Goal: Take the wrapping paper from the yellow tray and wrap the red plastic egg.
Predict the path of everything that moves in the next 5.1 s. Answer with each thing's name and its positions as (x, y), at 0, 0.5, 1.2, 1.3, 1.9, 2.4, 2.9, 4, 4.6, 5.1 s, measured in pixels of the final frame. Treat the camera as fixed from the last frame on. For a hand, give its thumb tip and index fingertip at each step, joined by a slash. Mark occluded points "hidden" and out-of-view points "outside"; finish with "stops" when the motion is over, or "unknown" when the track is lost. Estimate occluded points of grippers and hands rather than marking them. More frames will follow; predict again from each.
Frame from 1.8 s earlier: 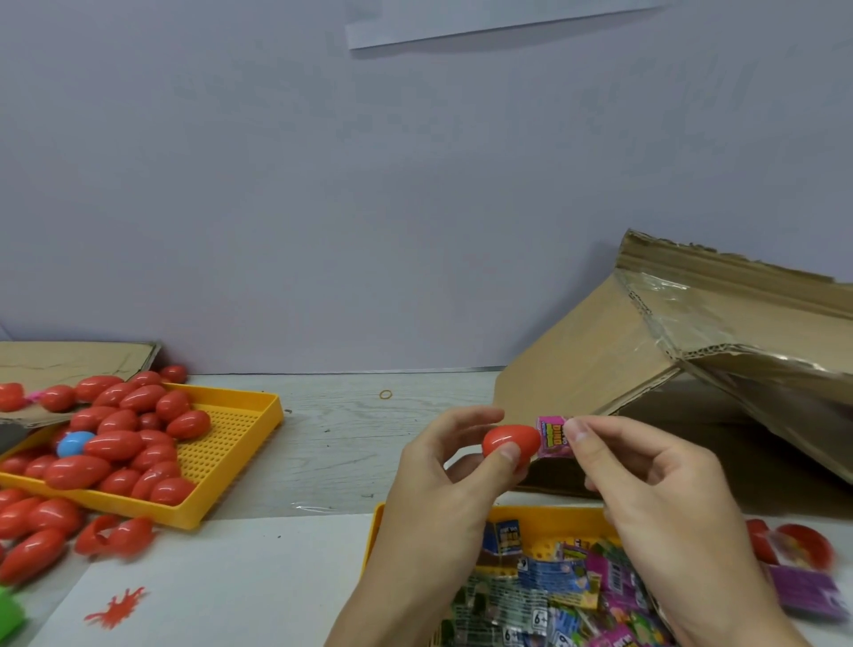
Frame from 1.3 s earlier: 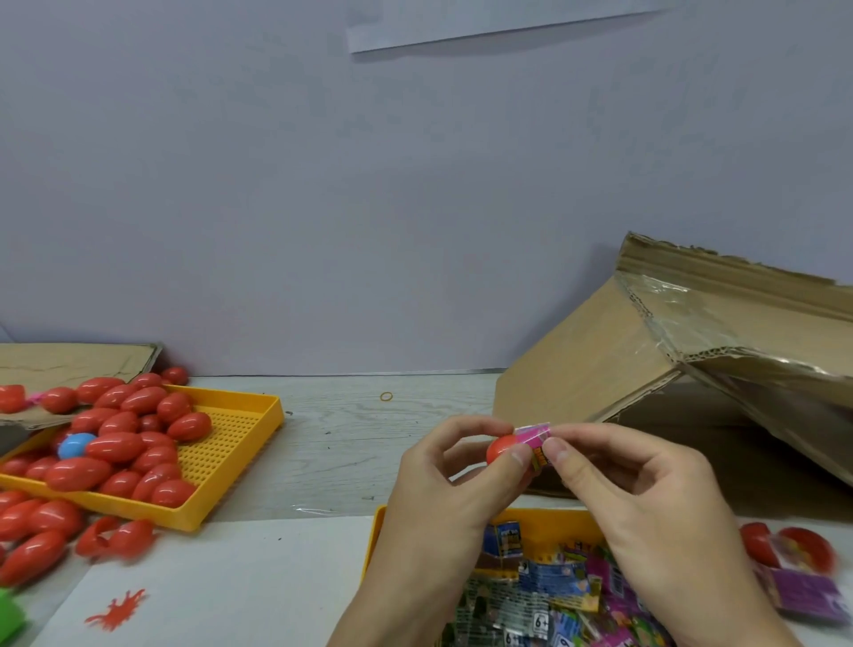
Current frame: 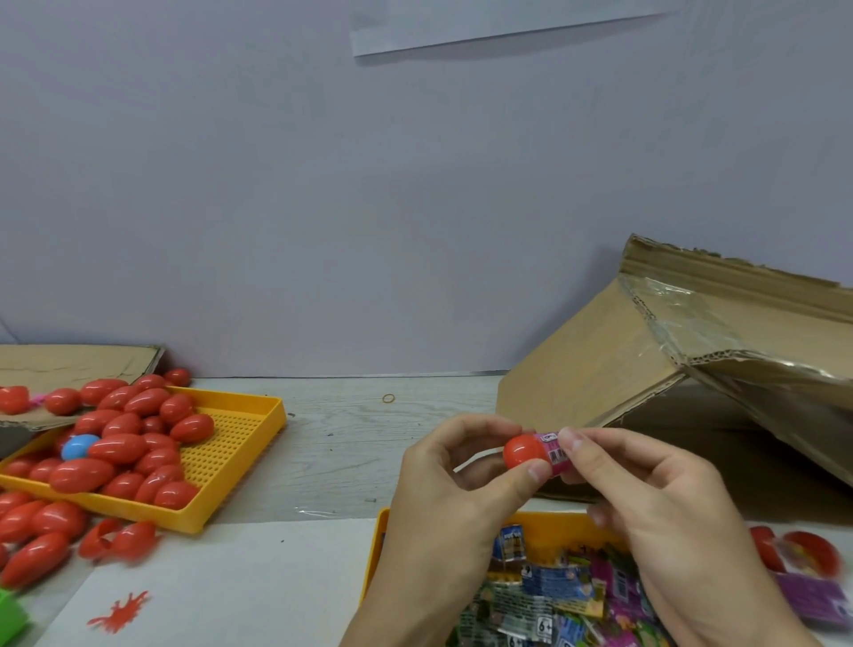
red plastic egg: (530, 454) (533, 457) (531, 459) (531, 460) (529, 452) (528, 455) (528, 458) (517, 473) (517, 463) (512, 473)
pink printed wrapper sleeve: (556, 452) (555, 454) (549, 456) (549, 457) (545, 440) (541, 444) (536, 451) (515, 467) (512, 457) (512, 471)
left hand: (560, 475)/(534, 430) (565, 481)/(535, 447) (564, 475)/(545, 430) (562, 462)/(552, 429) (566, 459)/(547, 430) (547, 446)/(534, 436) (555, 448)/(564, 454) (550, 469)/(555, 477) (544, 432)/(570, 468) (498, 439)/(557, 475)
right hand: (574, 448)/(547, 424) (570, 449)/(539, 431) (570, 453)/(539, 429) (567, 451)/(541, 424) (511, 492)/(532, 427) (503, 502)/(525, 434) (510, 503)/(520, 438) (512, 530)/(499, 439) (510, 510)/(503, 435) (499, 523)/(492, 442)

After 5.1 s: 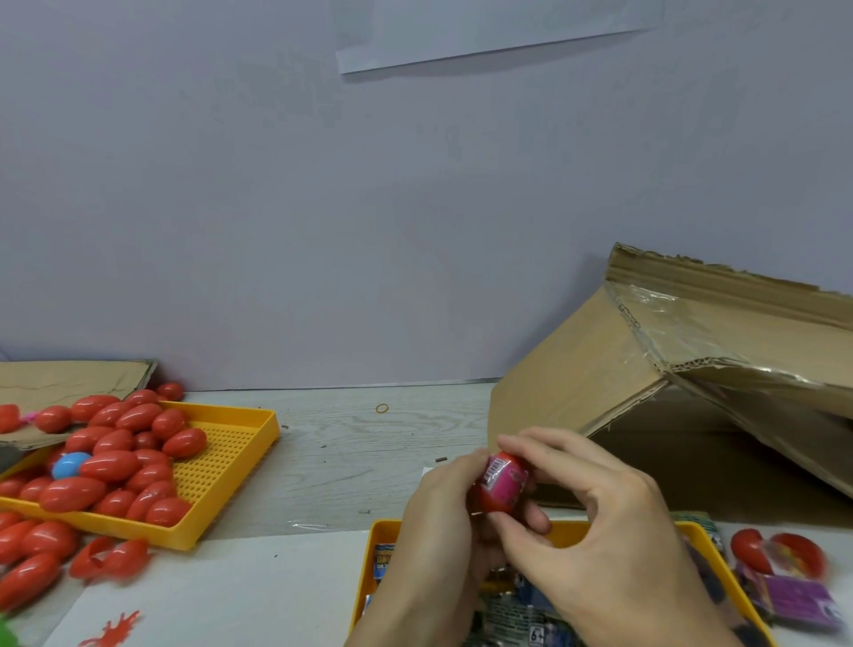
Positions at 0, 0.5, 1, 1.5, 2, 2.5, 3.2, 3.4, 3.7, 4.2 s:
red plastic egg: (501, 483) (515, 466) (532, 459) (480, 445) (479, 433) (462, 442) (447, 440) (459, 435) (465, 443) (428, 430)
pink printed wrapper sleeve: (501, 480) (515, 465) (532, 457) (480, 443) (479, 430) (462, 443) (447, 434) (463, 434) (463, 438) (426, 428)
left hand: (488, 449)/(546, 484) (473, 430)/(506, 451) (545, 447)/(528, 452) (516, 447)/(477, 432) (467, 418)/(469, 418) (455, 421)/(479, 401) (449, 418)/(475, 408) (475, 424)/(468, 407) (489, 420)/(476, 419) (452, 431)/(434, 397)
right hand: (490, 533)/(480, 453) (495, 498)/(494, 429) (512, 474)/(505, 408) (511, 489)/(513, 403) (512, 485)/(515, 406) (511, 491)/(514, 403) (509, 492)/(513, 405) (510, 490)/(512, 404) (508, 487)/(504, 410) (522, 472)/(507, 409)

